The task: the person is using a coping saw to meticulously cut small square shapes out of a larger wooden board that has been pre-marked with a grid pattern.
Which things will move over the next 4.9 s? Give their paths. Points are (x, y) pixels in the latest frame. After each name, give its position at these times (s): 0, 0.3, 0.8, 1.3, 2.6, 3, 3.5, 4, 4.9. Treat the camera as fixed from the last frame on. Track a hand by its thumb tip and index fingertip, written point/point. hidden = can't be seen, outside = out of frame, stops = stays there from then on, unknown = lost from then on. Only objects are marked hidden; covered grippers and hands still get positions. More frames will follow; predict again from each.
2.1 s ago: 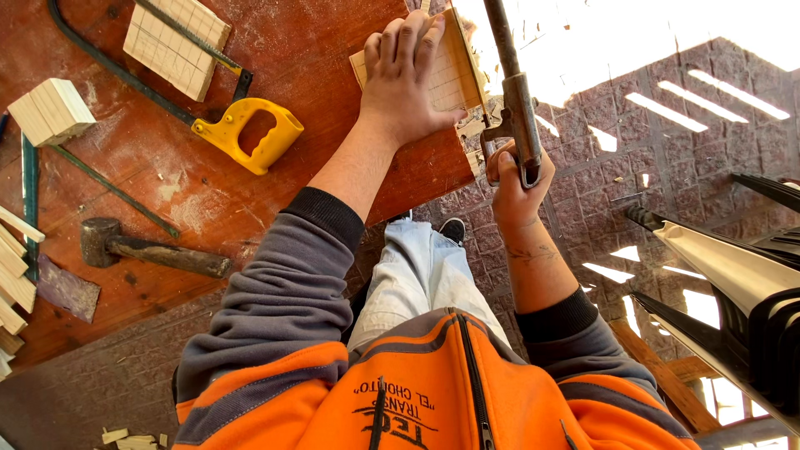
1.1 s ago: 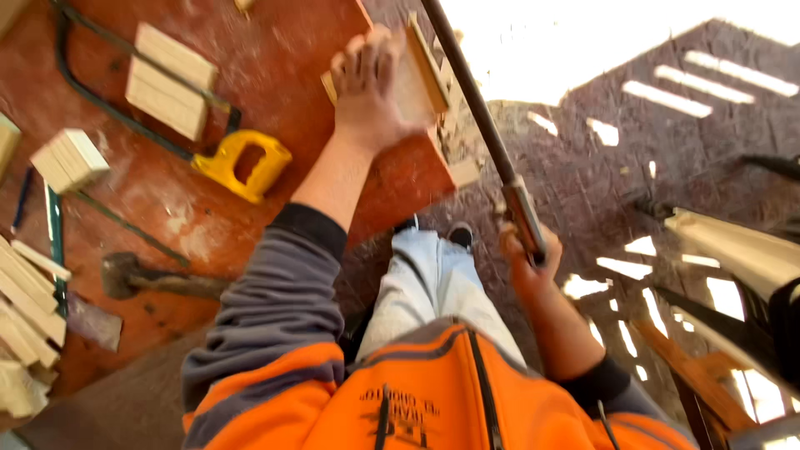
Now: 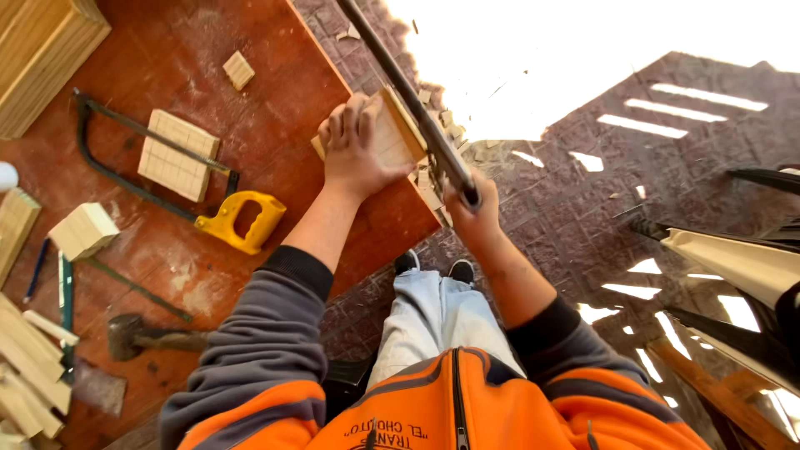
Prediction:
metal-framed hacksaw with grey handle: (419, 112) (432, 132) (419, 101) (420, 100) (456, 143) (421, 114) (350, 18) (444, 140) (441, 136)
right hand: (452, 187)/(456, 198) (458, 216)/(461, 226) (454, 193)/(456, 209) (444, 185)/(447, 200) (496, 255)/(499, 266) (471, 213)/(480, 238) (384, 83)/(388, 96) (488, 237)/(487, 252) (471, 215)/(469, 230)

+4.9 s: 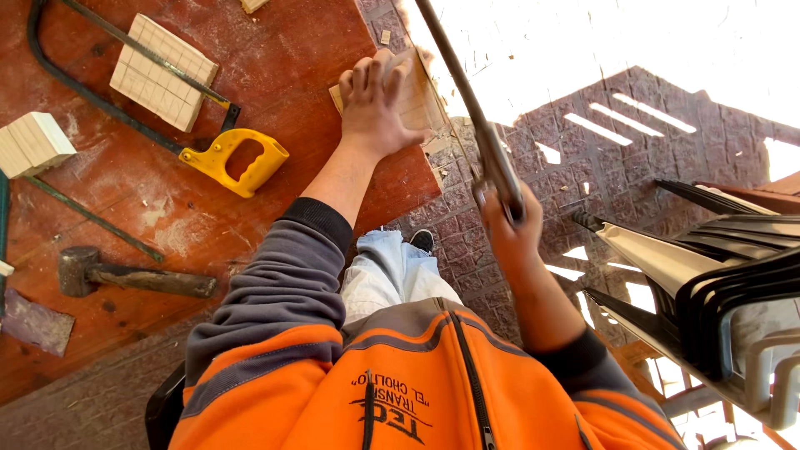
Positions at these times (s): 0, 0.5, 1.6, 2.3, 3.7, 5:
metal-framed hacksaw with grey handle: (478, 119) (443, 61) (480, 157) (465, 138) (474, 125) (445, 35)
left hand: (430, 135)/(404, 71) (429, 134)/(405, 70) (428, 131)/(405, 69) (423, 135)/(405, 74) (427, 125)/(402, 68) (427, 130)/(405, 43)
right hand: (490, 197)/(488, 211) (458, 135)/(459, 141) (488, 231)/(487, 240) (478, 214)/(479, 228) (476, 205)/(468, 214) (459, 133)/(463, 163)

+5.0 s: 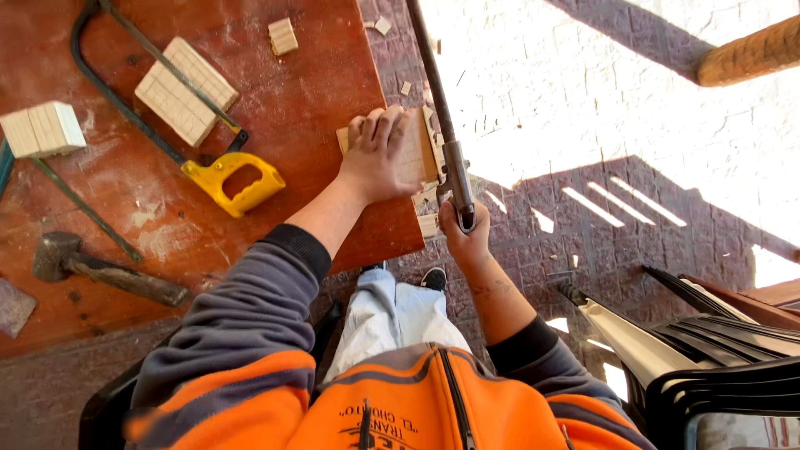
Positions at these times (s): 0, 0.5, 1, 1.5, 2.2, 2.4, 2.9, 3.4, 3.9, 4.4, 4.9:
metal-framed hacksaw with grey handle: (444, 119) (454, 219) (464, 221) (466, 224) (452, 161) (466, 203) (447, 148) (433, 101) (451, 158) (440, 102) (476, 206)
grid-marked wooden board: (390, 153) (387, 159) (388, 163) (390, 163) (393, 167) (392, 170) (390, 178) (393, 181) (392, 181) (395, 182) (391, 172)
left hand: (418, 194)/(410, 117) (410, 196)/(408, 117) (417, 194)/(407, 118) (418, 194)/(412, 119) (426, 207)/(411, 131) (424, 204)/(409, 128) (417, 219)/(412, 139) (420, 222)/(416, 150) (424, 220)/(414, 142) (416, 224)/(414, 149) (428, 209)/(409, 133)
right hand: (445, 205)/(444, 233) (459, 309)/(463, 331) (464, 310)/(461, 323) (463, 301)/(466, 321) (451, 236)/(456, 256) (472, 283)/(479, 301) (459, 223)/(460, 244) (432, 171)/(432, 179) (460, 244)/(464, 264) (428, 171)/(432, 172) (484, 302)/(485, 313)

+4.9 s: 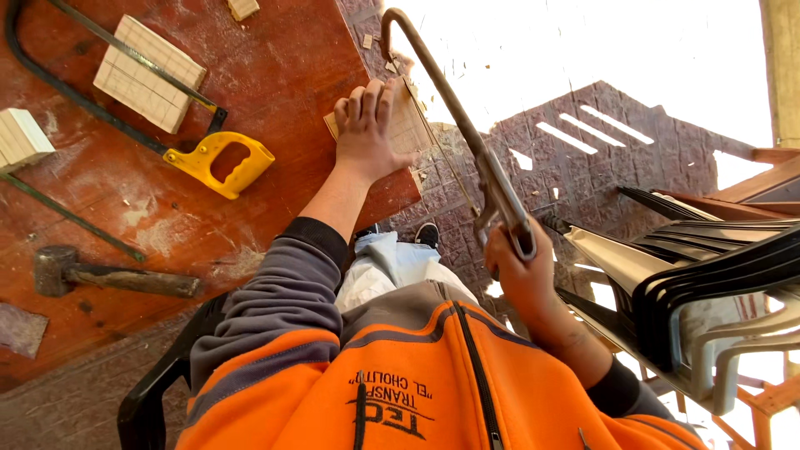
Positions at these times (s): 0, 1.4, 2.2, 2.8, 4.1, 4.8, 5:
metal-framed hacksaw with grey handle: (474, 144) (426, 84) (465, 125) (459, 141) (457, 129) (462, 153) (458, 143)
left hand: (420, 157)/(391, 81) (404, 118)/(399, 89) (395, 110)/(397, 84) (404, 119)/(396, 88) (415, 158)/(398, 92) (409, 165)/(397, 101) (415, 168)/(404, 98)
right hand: (491, 232)/(494, 241) (429, 168)/(433, 174) (474, 211)/(480, 214) (462, 222)/(469, 225) (460, 194)/(455, 211) (469, 220)/(466, 238) (465, 209)/(460, 217)

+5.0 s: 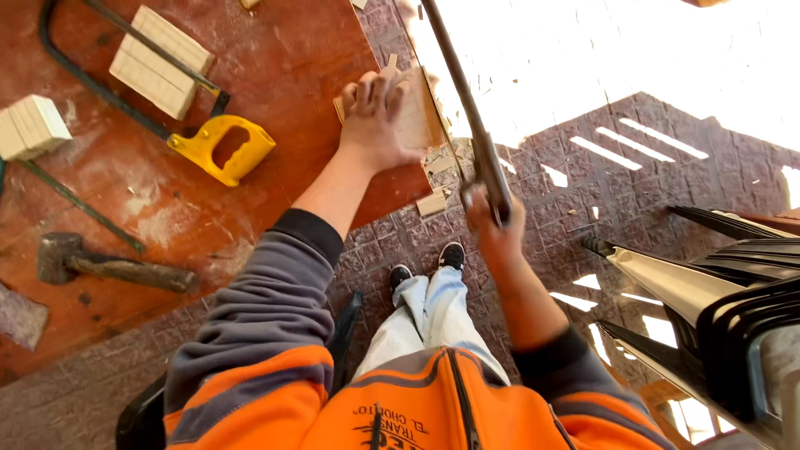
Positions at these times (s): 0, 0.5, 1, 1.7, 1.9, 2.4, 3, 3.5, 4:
metal-framed hacksaw with grey handle: (472, 119) (482, 157) (482, 146) (451, 101) (473, 147) (468, 137) (480, 124) (416, 2) (471, 55)
grid-marked wooden board: (390, 119) (392, 118) (397, 112) (391, 115) (390, 113) (396, 119) (404, 126) (399, 121) (407, 130)
left hand: (428, 156)/(413, 75) (426, 155)/(410, 82) (427, 154)/(413, 88) (432, 147)/(411, 82) (433, 144)/(409, 81) (427, 160)/(414, 93) (431, 164)/(419, 94) (434, 160)/(421, 87) (439, 167)/(427, 99)
right hand: (482, 196)/(477, 205) (492, 234)/(492, 254) (486, 224)/(487, 245) (465, 181)/(474, 200) (486, 230)/(487, 245) (472, 219)/(472, 244) (508, 222)/(510, 239) (434, 84)/(437, 87) (483, 142)/(488, 160)

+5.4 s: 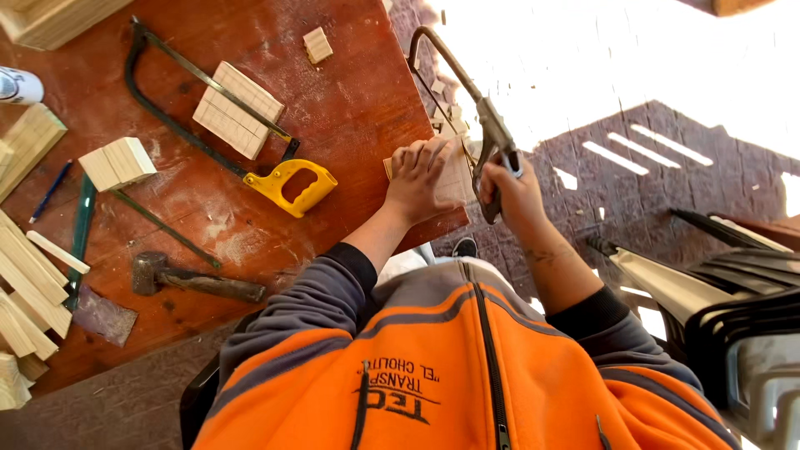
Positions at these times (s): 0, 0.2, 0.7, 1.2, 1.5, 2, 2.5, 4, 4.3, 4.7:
metal-framed hacksaw with grey handle: (479, 103) (476, 93) (469, 93) (475, 111) (482, 109) (473, 121) (487, 128) (500, 192) (503, 215) (503, 194)
left hand: (459, 207)/(452, 145) (458, 207)/(451, 145) (459, 206)/(453, 143) (460, 206)/(452, 145) (463, 192)/(452, 145) (458, 166)/(450, 138) (465, 185)/(456, 142) (460, 209)/(459, 155) stops
right hand: (485, 168)/(491, 177) (485, 149)/(490, 159) (472, 137)/(481, 144) (477, 185)/(482, 190) (481, 181)/(488, 187) (479, 212)/(481, 210) (486, 207)/(491, 215) (500, 251)/(500, 263) (504, 273)/(502, 284) (493, 254)/(497, 266)

